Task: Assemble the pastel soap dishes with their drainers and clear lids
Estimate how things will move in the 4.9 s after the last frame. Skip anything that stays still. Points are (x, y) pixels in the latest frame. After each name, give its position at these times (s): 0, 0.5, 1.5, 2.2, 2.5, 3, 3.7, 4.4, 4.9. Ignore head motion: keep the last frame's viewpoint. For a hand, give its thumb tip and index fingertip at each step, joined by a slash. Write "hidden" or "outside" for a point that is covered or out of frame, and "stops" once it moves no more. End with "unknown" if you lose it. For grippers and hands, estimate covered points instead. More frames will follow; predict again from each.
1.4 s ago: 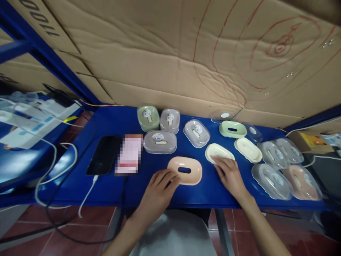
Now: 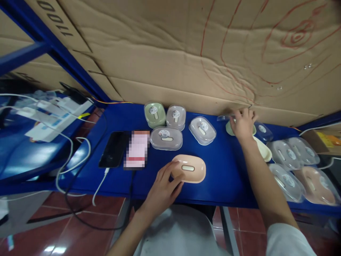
peach soap dish body: (189, 169) (186, 170) (182, 175) (184, 174) (184, 175) (186, 170) (193, 136) stops
clear lid with sticker: (228, 117) (188, 170) (186, 175) (189, 174) (189, 174) (192, 170) (197, 134) stops
green soap dish body: (232, 129) (232, 129) (232, 129) (232, 129) (232, 129) (232, 129) (232, 129) (236, 136) (197, 164)
cream drainer tray: (264, 150) (264, 150) (264, 150) (264, 150) (264, 150) (264, 150) (258, 149) (197, 171) (191, 179)
left hand: (180, 181)/(185, 177) (184, 187)/(180, 161) (182, 190)/(180, 163) (184, 190)/(183, 163) (183, 191)/(184, 165) (181, 188)/(183, 165) (177, 183)/(183, 172) (182, 184)/(189, 178) (181, 180)/(189, 168)
right hand: (230, 114)/(229, 109) (187, 183)/(185, 173) (187, 190)/(179, 178) (192, 190)/(187, 178) (193, 191)/(186, 180) (196, 183)/(190, 171) (236, 144)/(243, 136) (234, 144)/(234, 138) (202, 181)/(194, 171)

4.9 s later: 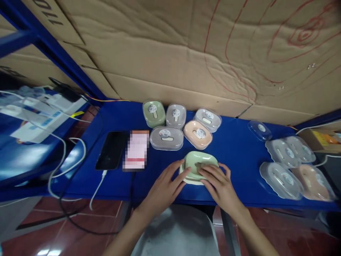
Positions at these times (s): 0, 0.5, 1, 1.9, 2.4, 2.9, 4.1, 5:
green soap dish body: (200, 165) (194, 171) (190, 171) (192, 173) (200, 125) (199, 113) stops
cream drainer tray: (193, 180) (194, 171) (190, 171) hidden hidden hidden hidden hidden
clear lid with sticker: (260, 130) (260, 130) (239, 139) (192, 171) (201, 122) (200, 109) stops
grey soap dish body: (166, 139) (166, 139) (166, 139) (166, 139) (166, 139) (166, 139) (172, 141) (190, 155)
clear lid with sticker: (166, 136) (166, 136) (166, 136) (166, 136) (166, 136) (166, 136) (172, 138) (185, 139)
grey soap dish body: (281, 181) (281, 181) (281, 181) (281, 181) (281, 181) (281, 181) (237, 146) (247, 136)
left hand: (183, 181)/(192, 169) (183, 184)/(189, 178) (180, 184)/(185, 178) (184, 188)/(183, 161) (178, 180)/(177, 162) (178, 181)/(184, 171) (169, 146)/(172, 132) (188, 167)/(192, 162)
right hand: (204, 182)/(197, 172) (213, 173)/(206, 162) (235, 142)/(245, 136) (199, 185)/(194, 172) (205, 138)/(207, 123) (255, 156)/(265, 139) (236, 145)/(236, 137) (231, 151)/(228, 144)

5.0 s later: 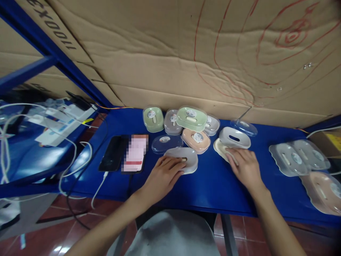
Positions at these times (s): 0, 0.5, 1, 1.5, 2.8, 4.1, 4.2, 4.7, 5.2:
peach soap dish body: (196, 140) (196, 140) (198, 142) (200, 141) (203, 152) stops
grey soap dish body: (181, 159) (179, 158) (174, 164) stops
cream drainer tray: (184, 162) (187, 176) stops
cream drainer tray: (225, 150) (233, 155) stops
green soap dish body: (153, 119) (153, 119) (153, 119) (153, 119) (153, 119) (159, 121) (159, 121) (159, 114) (166, 118)
clear lid with sticker: (152, 117) (152, 117) (152, 117) (152, 117) (152, 117) (145, 114) (143, 114) (150, 111) (148, 114)
grey soap dish body: (172, 122) (172, 122) (172, 122) (178, 120) (184, 127) stops
grey soap dish body: (212, 125) (212, 125) (212, 125) (212, 125) (208, 130) (220, 131) (221, 130) stops
grey soap dish body: (289, 159) (289, 159) (289, 159) (289, 159) (289, 159) (289, 159) (289, 159) (289, 159) (273, 153)
left hand: (182, 171)/(186, 166) (175, 173)/(188, 168) (166, 137)/(170, 130) (182, 126)/(178, 117) (187, 131)/(184, 127) (159, 126)/(160, 122) (163, 130)/(158, 121) (158, 121)/(157, 120) (161, 128)/(161, 114)
right hand: (228, 156)/(225, 148) (203, 154)/(203, 139) (205, 157)/(198, 151) (205, 151)/(200, 142) (219, 129)/(213, 130) (220, 124)/(213, 122) (223, 123)/(216, 121) (276, 141)/(285, 131) (265, 153)/(275, 144)

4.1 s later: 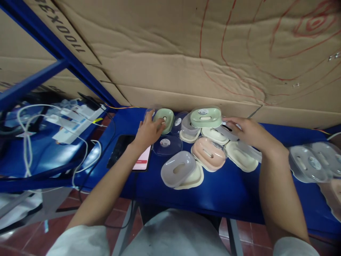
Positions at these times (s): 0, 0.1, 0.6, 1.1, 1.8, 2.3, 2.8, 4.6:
grey soap dish body: (178, 169) (178, 169) (178, 169) (178, 169) (187, 170) (212, 136) (208, 136) (208, 136)
cream drainer tray: (193, 178) (193, 178) (193, 178) (193, 178) (197, 179) (218, 149) (219, 144) hidden
green soap dish body: (165, 120) (164, 120) (164, 113) (171, 117) stops
grey soap dish body: (308, 164) (308, 164) (308, 164) (287, 157) (289, 159) (280, 151) (283, 154) (242, 129)
left hand: (165, 125)/(165, 121) (168, 129)/(164, 120) (163, 121)/(162, 120) (166, 127)/(166, 113) (187, 185)/(191, 170) (213, 156)/(219, 140) (211, 172)/(217, 161) (236, 223)/(224, 163)
right hand: (227, 124)/(219, 121) (231, 123)/(223, 120) (291, 143)/(302, 132) (278, 156)/(290, 146) (246, 142)/(247, 129) (266, 151)/(270, 146) (275, 160)/(274, 152) unknown

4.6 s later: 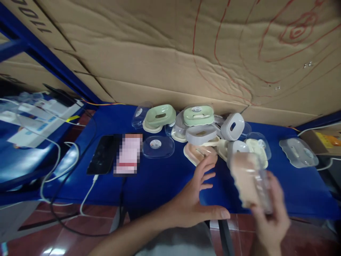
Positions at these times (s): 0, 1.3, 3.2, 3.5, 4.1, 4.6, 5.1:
peach soap dish body: hidden (216, 154) (230, 130) stops
cream drainer tray: hidden (191, 172) (229, 117) stops
grey soap dish body: (299, 152) (299, 152) (240, 176) (180, 181) (164, 171) (155, 170) (176, 105)
clear lid with sticker: (300, 150) (300, 150) (249, 176) (206, 139) (186, 110) stops
cream drainer tray: hidden hidden hidden (182, 180) (166, 170) (154, 187) (145, 179)
left hand: (230, 219)/(217, 162) (206, 189)/(182, 148) (227, 228)/(206, 163) (180, 195)/(163, 157) (160, 185)/(150, 153) (153, 191)/(141, 154) (142, 190)/(120, 159)

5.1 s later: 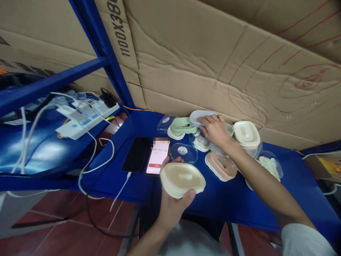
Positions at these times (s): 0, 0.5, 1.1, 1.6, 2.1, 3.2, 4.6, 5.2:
peach soap dish body: (221, 165) (221, 165) (221, 165) (221, 165) (225, 171) (225, 169) (220, 160) (217, 168)
cream drainer tray: hidden hidden hidden hidden hidden (219, 198) (208, 181) (206, 180)
clear lid with sticker: (166, 123) (166, 123) (157, 122) (161, 125) stops
grey soap dish body: (203, 118) (183, 120) stops
cream drainer tray: (182, 179) (212, 152) (237, 127) stops
left hand: (191, 186)/(165, 159) (187, 162)/(169, 135) (167, 127)/(156, 119) (180, 144)/(179, 137) (219, 197)/(222, 181) (206, 205)/(214, 197) (202, 194)/(202, 183) (202, 185)/(210, 184)
right hand: (199, 125)/(199, 119) (226, 165)/(217, 156) (240, 137)/(238, 128) (233, 195)/(232, 184) (229, 188)/(227, 179) (228, 197)/(225, 188) (226, 171)/(220, 164) (220, 183)/(214, 174)

